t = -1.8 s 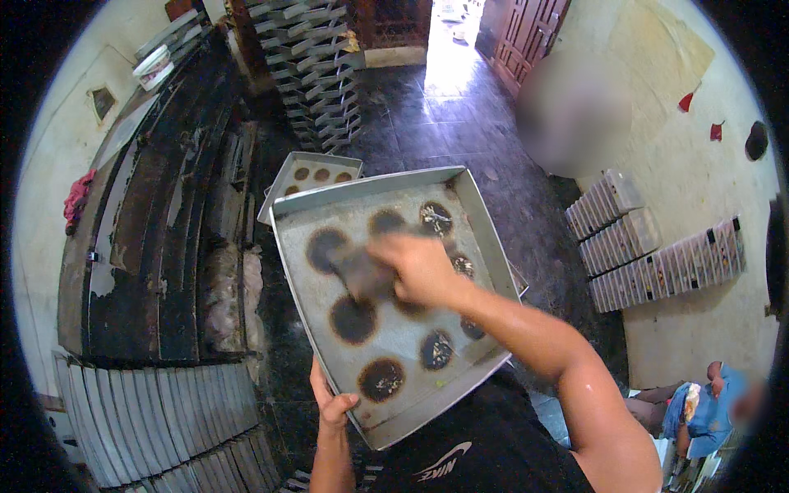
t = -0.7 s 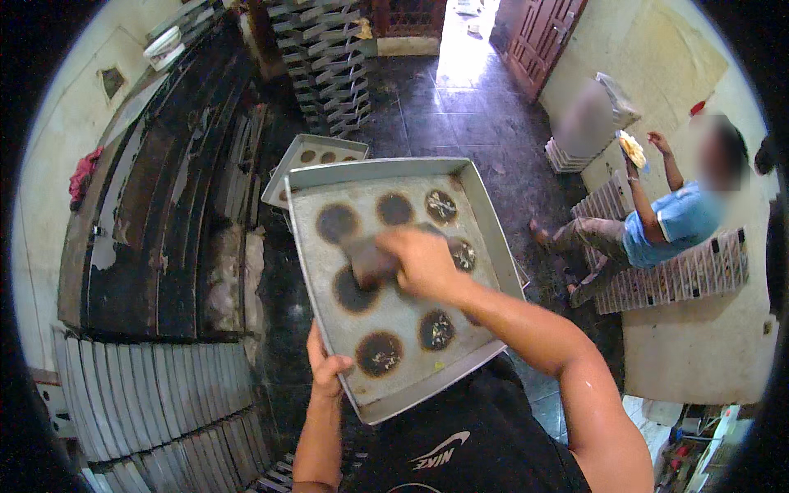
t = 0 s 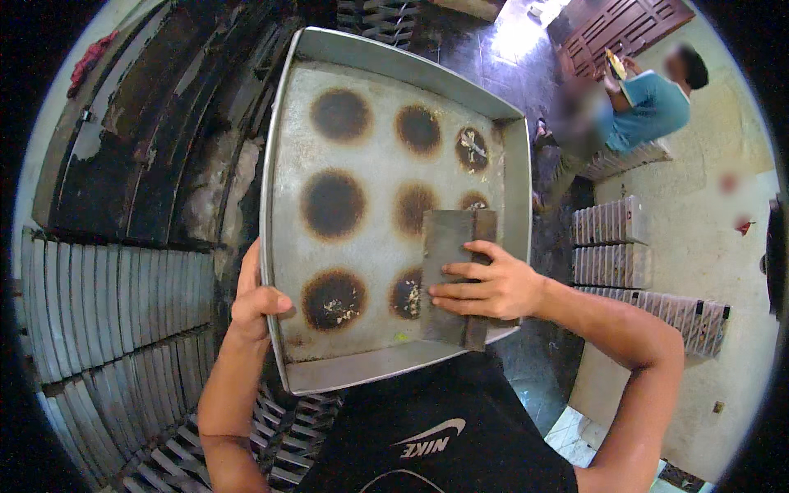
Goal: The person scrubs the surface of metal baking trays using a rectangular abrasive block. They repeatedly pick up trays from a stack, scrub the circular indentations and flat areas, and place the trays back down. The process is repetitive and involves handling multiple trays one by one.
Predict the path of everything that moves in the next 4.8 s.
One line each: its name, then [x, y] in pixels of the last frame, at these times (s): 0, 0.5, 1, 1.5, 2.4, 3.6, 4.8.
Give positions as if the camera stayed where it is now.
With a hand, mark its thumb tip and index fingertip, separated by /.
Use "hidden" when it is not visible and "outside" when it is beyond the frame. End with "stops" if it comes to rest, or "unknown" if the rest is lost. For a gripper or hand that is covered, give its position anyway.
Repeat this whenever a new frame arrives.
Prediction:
square metal baking tray with nine dark circles: [401, 210] [394, 202] [395, 204] [388, 200] [388, 198] [322, 131] [345, 166]
rectangular scraper block: [457, 279] [404, 273] [419, 265] [365, 258] [471, 250] [445, 181] [327, 191]
left hand: [282, 302]/[304, 218] [293, 291]/[306, 214] [298, 280]/[319, 213] [294, 274]/[315, 212] [263, 275]/[294, 213] [378, 304]/[316, 252] [273, 261]/[256, 193]
right hand: [465, 307]/[442, 298] [425, 302]/[400, 295] [419, 296]/[393, 284] [369, 296]/[343, 286] [477, 280]/[454, 271] [470, 178]/[465, 184] [342, 219]/[304, 180]

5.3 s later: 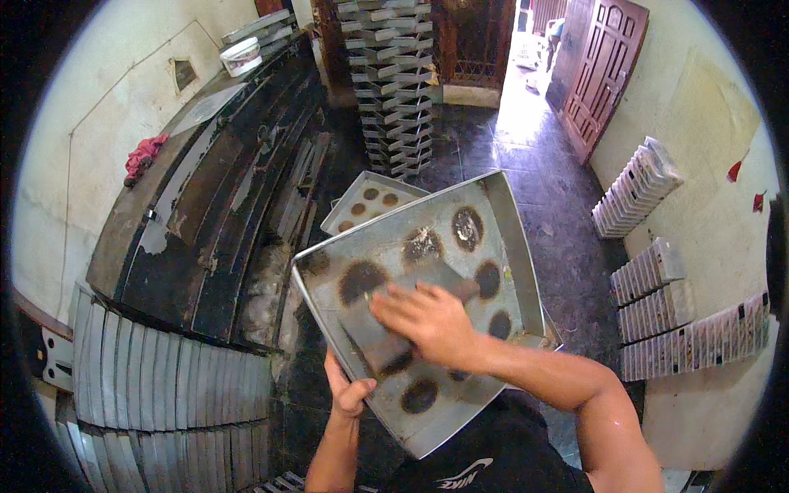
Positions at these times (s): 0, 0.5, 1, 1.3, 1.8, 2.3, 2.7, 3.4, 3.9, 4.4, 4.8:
rectangular scraper block: [404, 320] [426, 327] [431, 270] [429, 287] [451, 252] [452, 251] [447, 266] [449, 249] [447, 248] [466, 255] [453, 260]
left hand: [371, 382]/[351, 325] [372, 383]/[353, 328] [366, 390]/[346, 339] [368, 388]/[350, 330] [348, 383]/[323, 330] [361, 384]/[340, 330] [358, 384]/[330, 335] [363, 383]/[335, 334] [367, 376]/[343, 329] [377, 377]/[352, 327] [384, 377]/[358, 327]
right hand: [404, 326]/[374, 300] [420, 332]/[394, 308] [438, 299]/[416, 269] [437, 295]/[414, 269] [465, 285]/[441, 250] [462, 277]/[449, 244] [456, 278]/[456, 260] [458, 269]/[455, 253] [455, 270]/[459, 257] [466, 270]/[469, 258] [451, 287]/[448, 270]

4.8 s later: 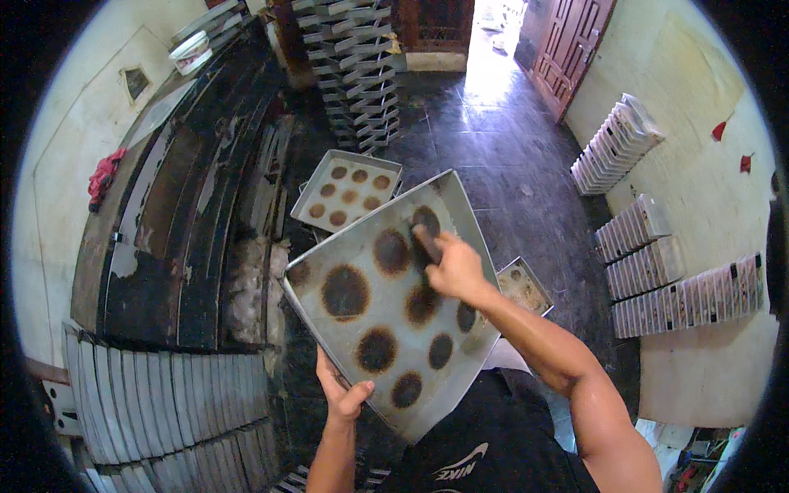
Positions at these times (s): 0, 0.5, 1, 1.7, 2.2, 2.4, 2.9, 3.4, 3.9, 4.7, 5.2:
square metal baking tray with nine dark circles: [404, 306] [414, 311] [500, 260] [497, 307] [491, 317] [492, 319] [490, 321] [489, 316] [500, 311] [496, 311] [505, 304]
rectangular scraper block: [428, 246] [403, 294] [507, 235] [536, 333] [525, 350] [526, 351] [522, 351] [523, 351] [533, 345] [533, 345] [536, 332]
left hand: [366, 384]/[333, 331] [380, 380]/[348, 325] [470, 308]/[439, 260] [474, 283]/[470, 284] [472, 288]/[470, 294] [474, 287]/[471, 293] [468, 289]/[466, 297] [470, 283]/[467, 294] [485, 275]/[476, 285] [470, 287]/[461, 298] [469, 282]/[458, 296]
right hand: [428, 276]/[424, 257] [431, 287]/[413, 258] [511, 250]/[513, 242] [542, 330]/[534, 334] [532, 344]/[525, 353] [532, 345]/[524, 355] [527, 345]/[524, 359] [528, 348]/[522, 355] [539, 341]/[532, 350] [535, 343]/[532, 352] [541, 334]/[535, 337]

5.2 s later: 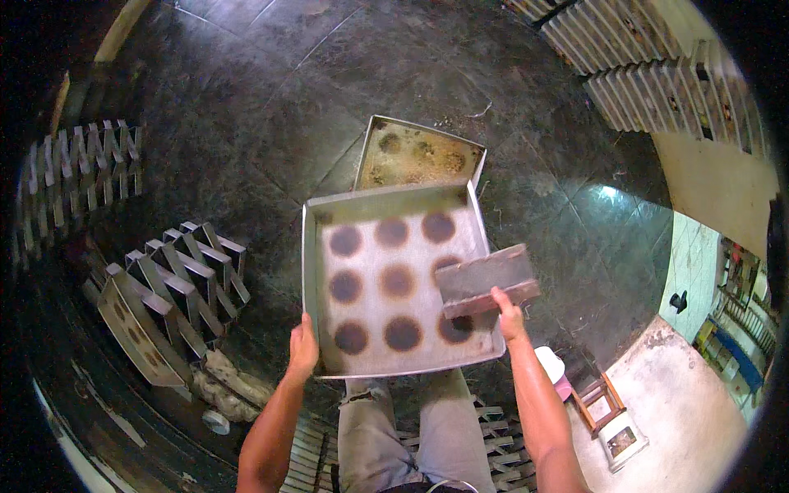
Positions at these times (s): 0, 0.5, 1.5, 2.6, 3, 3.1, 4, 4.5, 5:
square metal baking tray with nine dark circles: [396, 281] [402, 282] [141, 355] [137, 327] [137, 324] [158, 301] [133, 327] [129, 342] [129, 342]
rectangular scraper block: [486, 281] [497, 297] [169, 296] [129, 285] [127, 286] [126, 283] [462, 349] [438, 296] [372, 436]
left hand: [309, 309]/[320, 326] [318, 313]/[321, 324] [183, 404]/[183, 402] [198, 384]/[207, 373] [197, 382]/[207, 373] [197, 382]/[207, 372] [176, 352]/[163, 351] [282, 399]/[285, 393] [323, 463]/[330, 457]
right hand: [496, 289]/[489, 284] [500, 304]/[500, 293] [162, 312]/[179, 284] [127, 295]/[131, 275] [124, 294]/[128, 274] [121, 289]/[127, 269] [456, 348]/[475, 343] [425, 299]/[440, 302] [289, 369]/[289, 343]

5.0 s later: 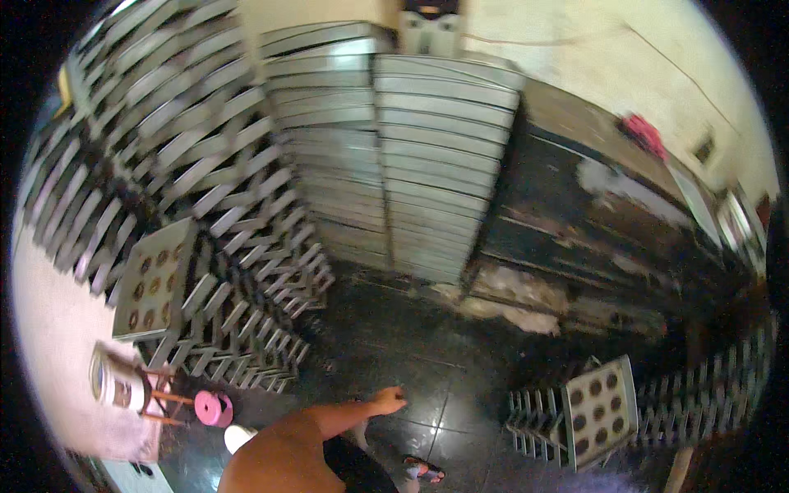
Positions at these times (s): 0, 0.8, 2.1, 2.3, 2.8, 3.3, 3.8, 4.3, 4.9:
rectangular scraper block: [396, 491] [363, 312] [150, 279] [145, 300] [152, 310] [165, 291] [172, 291] [185, 246] [178, 289]
left hand: [405, 403]/[398, 400] [230, 422]/[230, 428] [123, 316]/[133, 315] [122, 318]/[131, 315] [124, 321]/[133, 320] [123, 320]/[133, 319] [126, 319]/[134, 318] [127, 319]/[136, 321] [120, 314]/[130, 321]
right hand: [465, 492]/outside [369, 327]/[371, 314] [150, 288]/[153, 280] [149, 298]/[146, 288] [158, 312]/[152, 298] [168, 293]/[166, 281] [175, 299]/[175, 285] [189, 265]/[189, 255] [186, 280]/[174, 279]

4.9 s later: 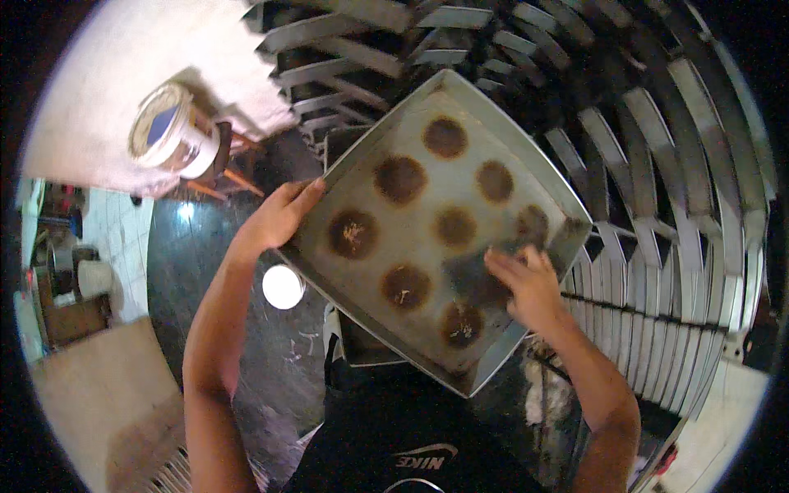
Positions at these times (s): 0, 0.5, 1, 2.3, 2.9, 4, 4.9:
rectangular scraper block: [487, 276] [450, 300] [402, 267] [487, 252] [501, 233] [451, 274] [526, 327]
square metal baking tray with nine brown circles: [446, 229] [434, 242] [434, 240] [454, 235] [453, 240] [450, 239] [470, 235]
left hand: [324, 182]/[326, 188] [326, 181]/[334, 183] [330, 180]/[337, 189] [331, 172]/[316, 176] [325, 176]/[318, 182] [326, 180]/[311, 183] [343, 184]/[342, 184]
right hand: [513, 289]/[496, 258] [454, 305]/[426, 294] [407, 255]/[387, 244] [498, 278]/[495, 248] [498, 259]/[511, 216] [452, 309]/[467, 273] [505, 346]/[523, 341]

